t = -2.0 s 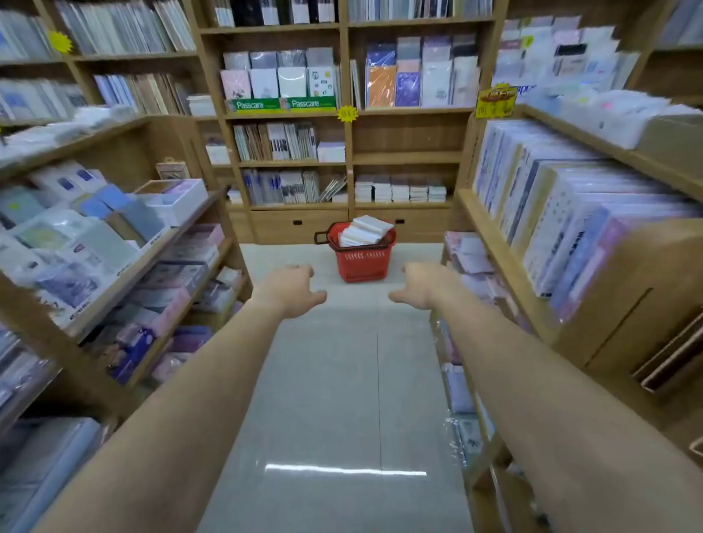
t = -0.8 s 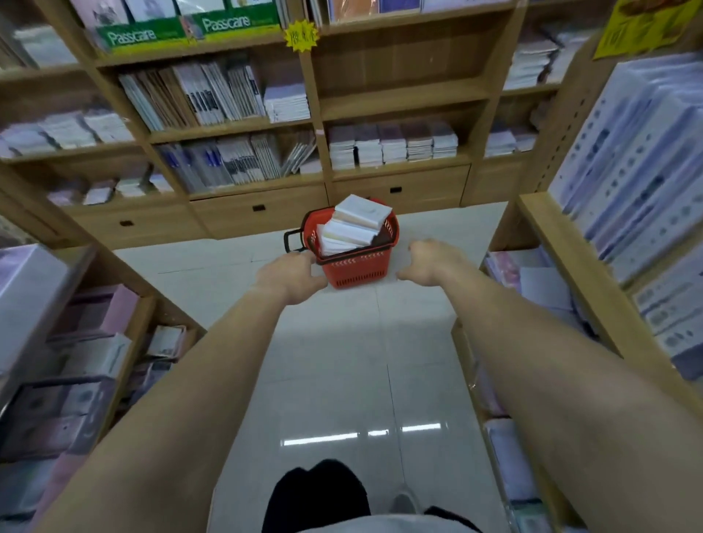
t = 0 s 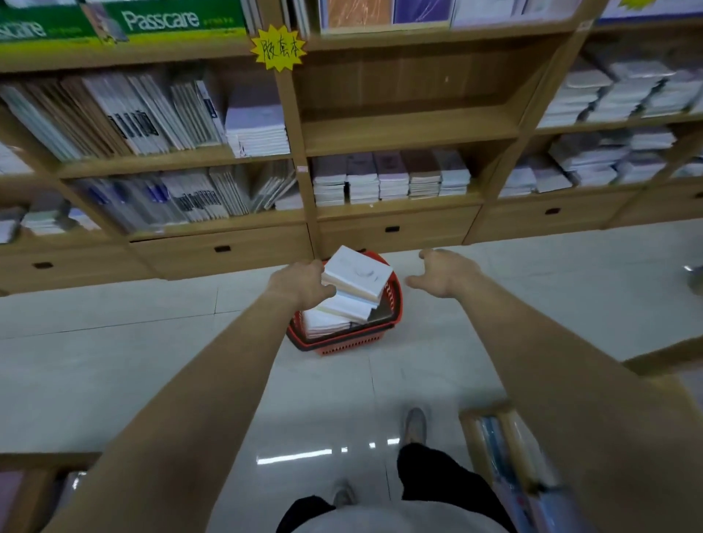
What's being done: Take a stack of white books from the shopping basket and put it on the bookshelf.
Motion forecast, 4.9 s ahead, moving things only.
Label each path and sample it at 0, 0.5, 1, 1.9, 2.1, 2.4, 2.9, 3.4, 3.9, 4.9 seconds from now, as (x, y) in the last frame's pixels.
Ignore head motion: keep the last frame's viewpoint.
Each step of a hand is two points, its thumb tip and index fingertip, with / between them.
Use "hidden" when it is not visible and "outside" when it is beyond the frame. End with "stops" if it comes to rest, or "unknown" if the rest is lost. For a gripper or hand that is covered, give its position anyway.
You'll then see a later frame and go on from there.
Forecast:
stack of white notebooks with number 10 and crescent moon: (357, 273) (357, 273) (357, 273) (351, 278) (350, 278) (351, 281) (344, 282) (332, 284) (331, 280) (352, 113)
left hand: (332, 288)/(319, 278) (332, 237)/(316, 236) (323, 271)/(307, 268) (348, 289)/(326, 290) (346, 287)/(325, 289) (346, 284)/(321, 289) (338, 288)/(317, 287) (326, 283)/(304, 287) (324, 284)/(312, 285) (340, 112)/(327, 111)
right hand: (405, 279)/(424, 262) (391, 206)/(408, 205) (358, 246)/(366, 240) (357, 283)/(363, 264) (355, 282)/(362, 266) (358, 287)/(366, 272) (351, 292)/(358, 273) (339, 290)/(347, 278) (339, 280)/(347, 272) (365, 105)/(377, 101)

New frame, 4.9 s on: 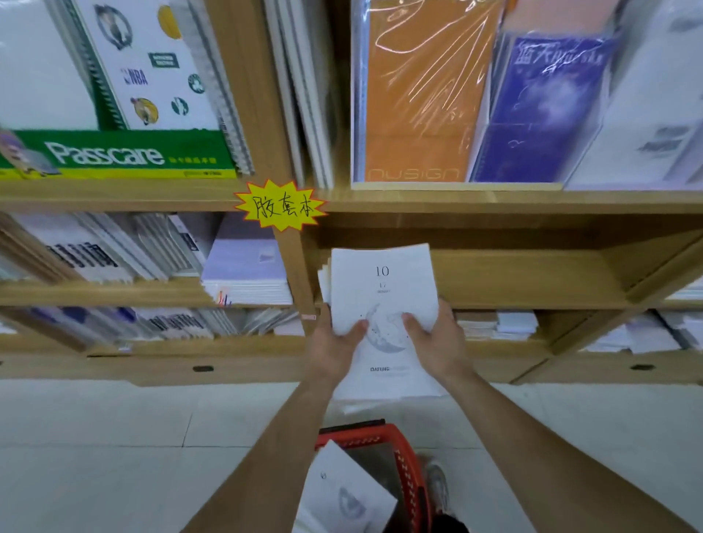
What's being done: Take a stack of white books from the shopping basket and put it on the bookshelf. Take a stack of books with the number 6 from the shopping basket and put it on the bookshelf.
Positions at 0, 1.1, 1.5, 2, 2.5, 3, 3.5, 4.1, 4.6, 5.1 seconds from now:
stack of white notebooks with number 10 and crescent moon: (384, 321) (363, 268) (357, 256) (348, 256) (350, 252) (347, 253) (354, 250) stops
left hand: (365, 320)/(345, 302) (354, 285)/(340, 285) (345, 273)/(330, 269) (342, 280)/(320, 275) (349, 295)/(326, 278) (349, 307)/(331, 286) (315, 397)/(300, 378) outside/(291, 530) (334, 532)/(312, 526) (318, 523)/(289, 508)
right hand: (408, 314)/(429, 297) (384, 279)/(394, 272) (372, 277)/(382, 260) (368, 279)/(384, 255) (360, 281)/(366, 260) (361, 302)/(365, 266) (367, 387)/(370, 356) (351, 493)/(359, 460) (345, 504)/(356, 465) (341, 523)/(354, 481)

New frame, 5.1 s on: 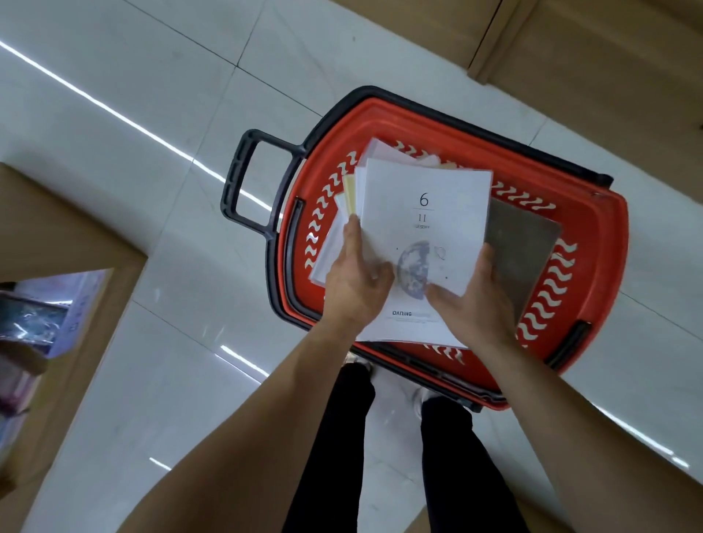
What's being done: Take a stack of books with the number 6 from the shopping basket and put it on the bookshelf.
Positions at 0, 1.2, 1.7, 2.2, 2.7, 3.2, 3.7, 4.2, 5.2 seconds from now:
stack of white notebooks with number 6 and half moon: (421, 255) (415, 264) (417, 273) (535, 242) hidden hidden hidden hidden hidden
left hand: (390, 265)/(351, 217) (400, 259)/(363, 213) (398, 261)/(374, 227) (556, 158)/(467, 64) unknown
right hand: (425, 286)/(477, 244) (436, 265)/(455, 248) (451, 267)/(508, 239) outside unknown

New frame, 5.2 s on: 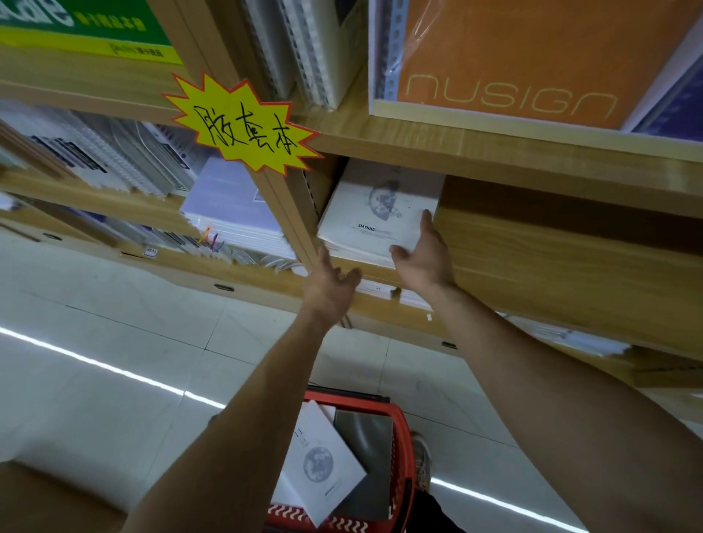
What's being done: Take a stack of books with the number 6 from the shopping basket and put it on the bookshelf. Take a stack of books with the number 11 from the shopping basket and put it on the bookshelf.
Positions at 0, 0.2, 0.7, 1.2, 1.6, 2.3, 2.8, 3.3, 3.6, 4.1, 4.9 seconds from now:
stack of white notebooks with number 6 and half moon: (382, 207) (381, 204) (381, 199) (382, 200) (382, 198) (381, 196) (383, 192) (381, 191) (382, 190) (371, 197) (371, 197)
left hand: (362, 269)/(338, 250) (382, 278)/(346, 248) (364, 270)/(344, 240) (351, 288)/(347, 271) (335, 278)/(329, 257) (364, 256)/(359, 232) (366, 249)/(358, 211) (366, 254)/(359, 211) (368, 258)/(362, 213) (319, 341)/(309, 306) (272, 499)/(263, 468)
right hand: (394, 243)/(428, 208) (393, 238)/(412, 206) (394, 248)/(399, 213) (393, 268)/(407, 211) (401, 258)/(408, 204) (385, 212)/(415, 195) (393, 211)/(413, 197) (388, 211)/(412, 199) (387, 213)/(411, 200) (362, 327)/(407, 298) (321, 484)/(347, 454)

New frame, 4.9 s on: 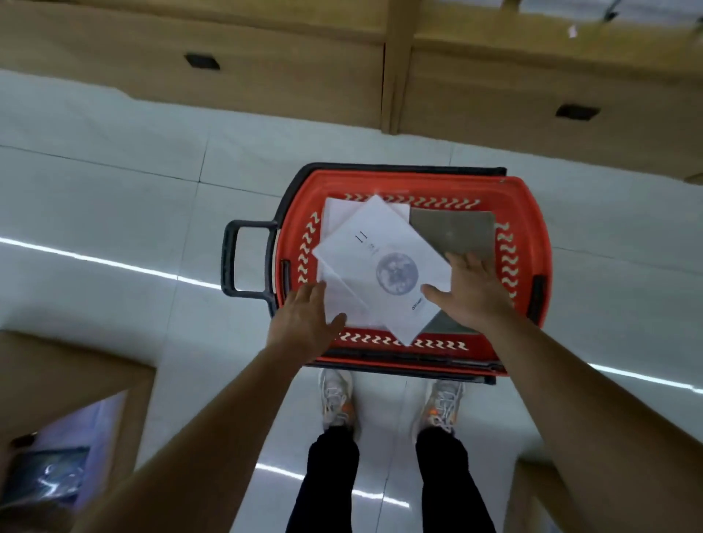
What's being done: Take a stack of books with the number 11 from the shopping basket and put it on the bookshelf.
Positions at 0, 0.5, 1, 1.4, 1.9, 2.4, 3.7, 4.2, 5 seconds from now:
white notebook with number 11 and full moon: (386, 267) (387, 267) (434, 277) (432, 275) (426, 279) (460, 261) hidden hidden hidden
stack of white grid-cover notebooks: (347, 278) (347, 278) (364, 265) (364, 261) (361, 256) (364, 260) outside outside outside
left hand: (345, 311)/(321, 277) (348, 306)/(329, 280) (359, 295)/(326, 261) (354, 270)/(326, 269) (361, 265)/(330, 264) (367, 274)/(329, 263) unknown
right hand: (420, 285)/(450, 248) (402, 282)/(439, 257) (442, 292)/(488, 290) (439, 290)/(483, 291) (444, 295)/(472, 286) (487, 284)/(509, 264) unknown

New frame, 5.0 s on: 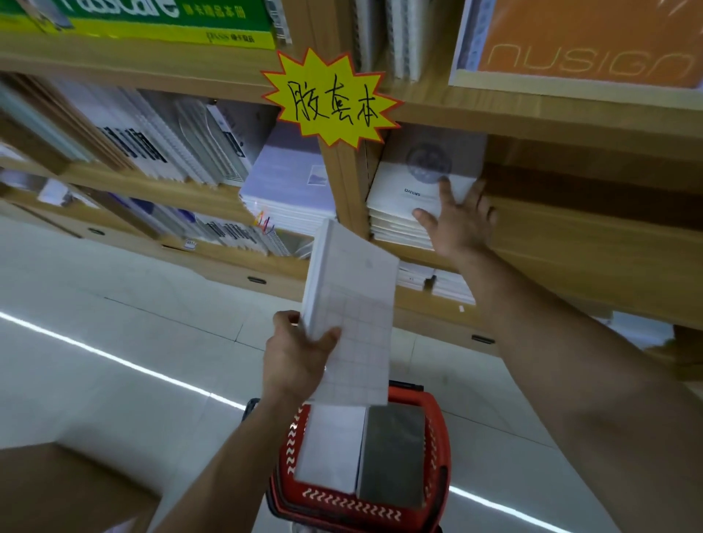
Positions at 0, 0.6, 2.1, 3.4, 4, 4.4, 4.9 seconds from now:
stack of white grid-cover notebooks: (350, 314) (335, 316) (556, 289) (547, 211) (548, 209) (550, 211) (527, 235)
left hand: (338, 327)/(303, 317) (329, 335)/(293, 322) (518, 301)/(495, 271) (515, 259)/(488, 223) (513, 251)/(486, 217) (512, 255)/(483, 220) (347, 420)/(328, 393)
right hand: (418, 209)/(447, 181) (354, 324)/(366, 303) (588, 296)/(625, 276) (556, 240)/(576, 219) (535, 252)/(571, 221) (539, 256)/(577, 228) (430, 408)/(465, 387)

